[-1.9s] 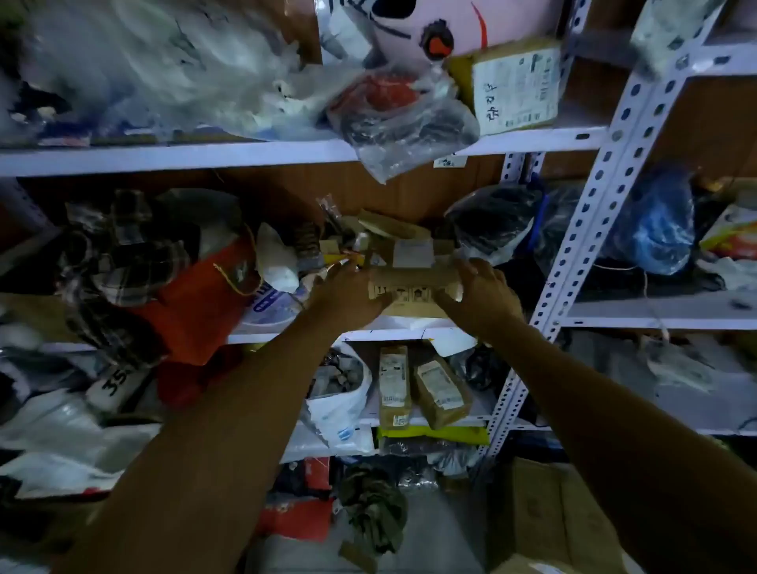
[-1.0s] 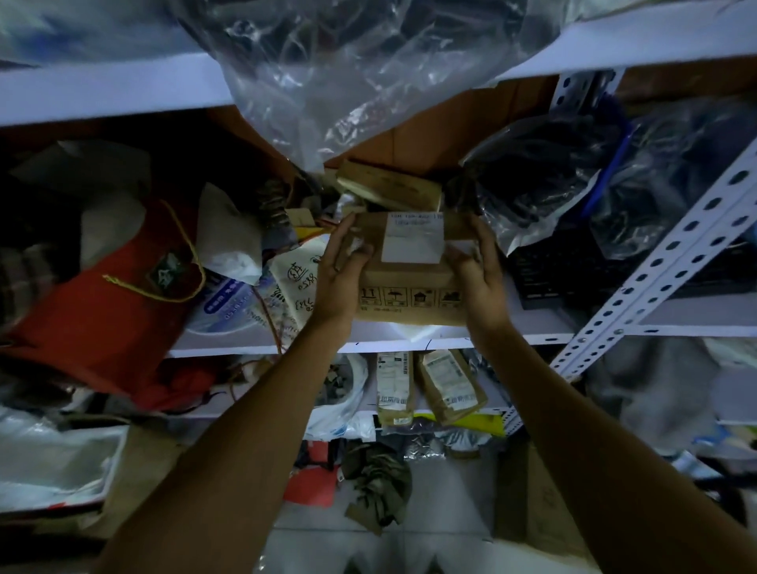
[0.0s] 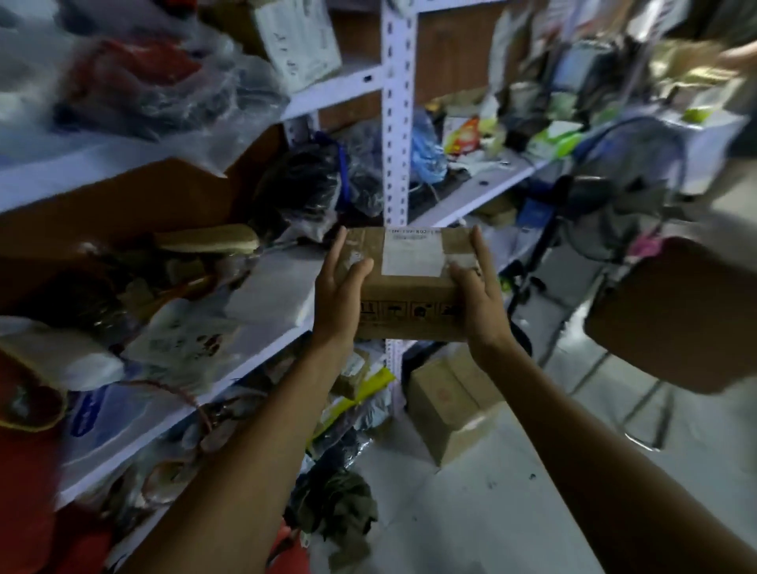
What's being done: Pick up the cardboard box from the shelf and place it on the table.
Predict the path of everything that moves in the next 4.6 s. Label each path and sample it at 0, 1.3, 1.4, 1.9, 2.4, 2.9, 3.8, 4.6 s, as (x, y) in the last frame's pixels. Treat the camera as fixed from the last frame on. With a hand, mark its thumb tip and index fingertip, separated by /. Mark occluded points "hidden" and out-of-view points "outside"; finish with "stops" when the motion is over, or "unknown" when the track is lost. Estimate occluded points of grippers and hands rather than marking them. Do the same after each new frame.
wide taped cardboard box with printed symbols: (410, 282) outside outside outside hidden hidden hidden hidden
left hand: (369, 257)/(346, 223) outside outside outside unknown

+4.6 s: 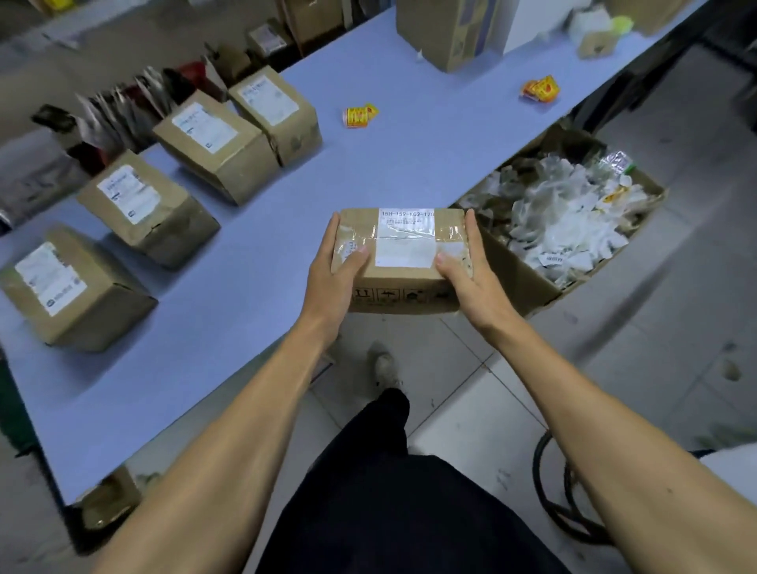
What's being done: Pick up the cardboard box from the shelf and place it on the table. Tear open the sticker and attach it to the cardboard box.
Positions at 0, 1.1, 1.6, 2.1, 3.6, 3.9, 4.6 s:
wide taped cardboard box with printed symbols: (402, 259) (353, 140) (351, 152) stops
yellow and red fragile sticker: (356, 117) (356, 117) (356, 117) (356, 117) (356, 117) (353, 115) (347, 70)
left hand: (366, 245)/(337, 212) (330, 126)/(295, 126) (340, 150)/(300, 146) (374, 149)/(331, 121) (358, 110)/(337, 114) (357, 109)/(338, 115) (354, 70)/(357, 61)
right hand: (435, 251)/(471, 210) (373, 102)/(375, 79) (368, 133)/(367, 101) (387, 148)/(357, 106) (369, 111)/(365, 114) (362, 106)/(363, 112) (360, 63)/(353, 59)

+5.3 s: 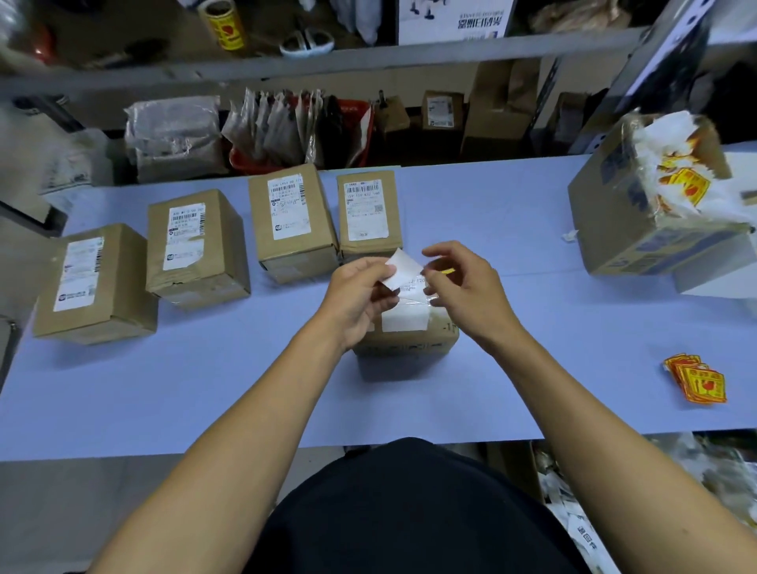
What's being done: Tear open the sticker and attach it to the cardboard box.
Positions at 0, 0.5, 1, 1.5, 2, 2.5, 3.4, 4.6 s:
yellow and red fragile sticker: (405, 267) (402, 261) (396, 277) (387, 274) (399, 258) (420, 245) (426, 254) (420, 247)
left hand: (392, 271)/(396, 267) (393, 252)/(406, 265) (404, 263)/(409, 265) (401, 261)/(402, 266) (404, 251)/(383, 238) (423, 246)/(423, 240) (421, 250)/(428, 244) (397, 244)/(411, 246)
right hand: (432, 275)/(421, 260) (415, 269)/(414, 272) (411, 259)/(411, 264) (408, 255)/(406, 264) (409, 244)/(409, 252) (424, 239)/(421, 248) (431, 243)/(426, 249) (489, 259)/(483, 266)

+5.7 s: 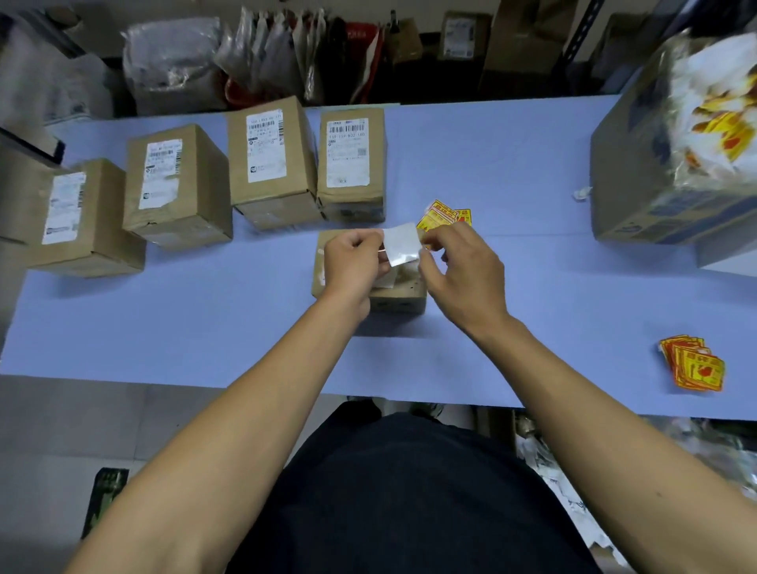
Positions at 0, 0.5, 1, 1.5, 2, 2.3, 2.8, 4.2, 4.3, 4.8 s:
wide taped cardboard box with printed symbols: (371, 273) (371, 273) (371, 273) (371, 273) (371, 273) (371, 273) (369, 265) (452, 166) (466, 153) (470, 129)
yellow and red fragile sticker: (402, 244) (383, 253) (404, 261) (409, 277) (408, 279) (407, 279) (409, 278) (495, 190) (508, 175) (508, 139)
left hand: (377, 239)/(386, 239) (377, 231)/(386, 236) (391, 258)/(391, 268) (392, 275)/(388, 287) (393, 276)/(377, 286) (375, 281)/(365, 243) (374, 280)/(364, 240) (418, 134)/(426, 145) (432, 122)/(439, 133) (442, 102)/(437, 120)
right hand: (425, 250)/(423, 244) (403, 245)/(403, 250) (419, 261)/(417, 267) (424, 276)/(426, 284) (420, 273)/(431, 284) (416, 258)/(427, 266) (395, 276)/(405, 265) (500, 151)/(500, 154) (512, 139)/(511, 144) (508, 110)/(507, 116)

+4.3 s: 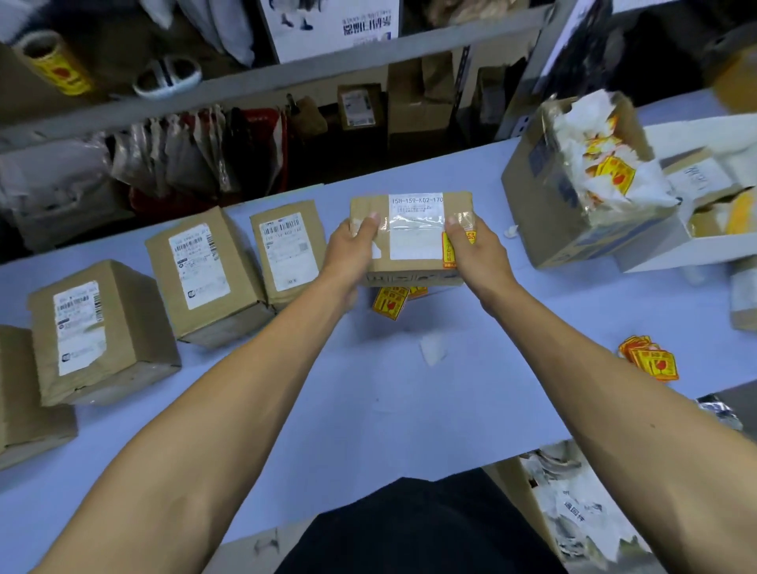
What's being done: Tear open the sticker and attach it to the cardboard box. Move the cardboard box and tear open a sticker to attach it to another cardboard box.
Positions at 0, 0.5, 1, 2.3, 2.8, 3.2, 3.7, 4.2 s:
wide taped cardboard box with printed symbols: (413, 237) (402, 203) (397, 207) stops
small narrow cardboard box with shipping label: (290, 250) (290, 250) (290, 250) (297, 252) (299, 253) (314, 305) (325, 327) (326, 328)
yellow and red fragile sticker: (457, 249) (439, 205) stops
left hand: (372, 214)/(380, 220) (370, 184)/(368, 197) (365, 193)/(358, 202) (285, 247)/(268, 242) (282, 242)/(279, 237) (296, 295)/(293, 287) (310, 323)/(289, 307) (339, 314)/(328, 278)
right hand: (451, 217)/(448, 216) (432, 180)/(431, 181) (420, 186)/(430, 183) (314, 254)/(333, 231) (299, 242)/(316, 226) (319, 297)/(329, 273) (333, 321)/(334, 300) (391, 307)/(396, 288)

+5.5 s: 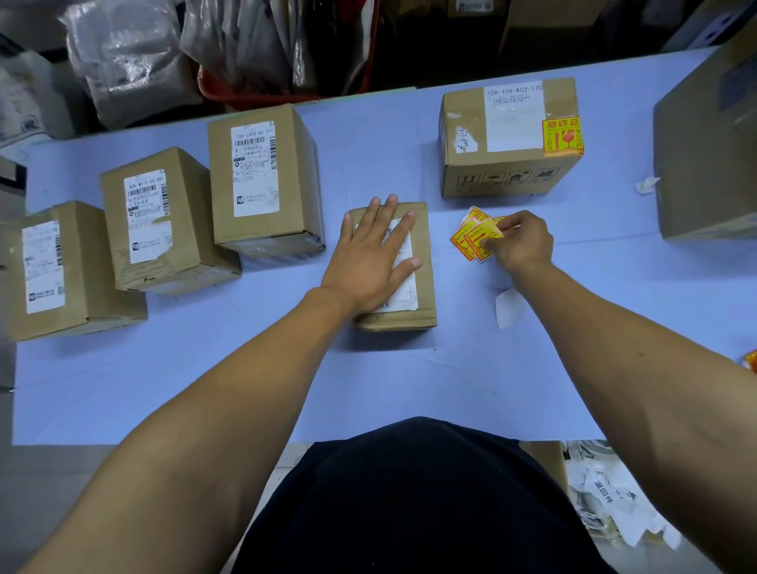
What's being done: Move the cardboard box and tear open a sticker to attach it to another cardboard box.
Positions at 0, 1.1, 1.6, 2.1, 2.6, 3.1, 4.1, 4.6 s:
yellow and red fragile sticker: (484, 236) (413, 262) (395, 258) (399, 258) (416, 254) (405, 243) (402, 253) (421, 284)
left hand: (413, 256)/(407, 209) (412, 263)/(401, 250) (401, 251)/(401, 248) (403, 254)/(394, 234) (408, 255)/(417, 265) (378, 245)/(385, 250) (384, 258)/(387, 261) (401, 285)/(404, 295)
right hand: (483, 244)/(496, 230) (425, 254)/(428, 257) (418, 248)/(414, 259) (410, 252)/(409, 268) (421, 245)/(413, 261) (491, 275)/(485, 289) (422, 267)/(420, 269) (422, 293)/(431, 293)

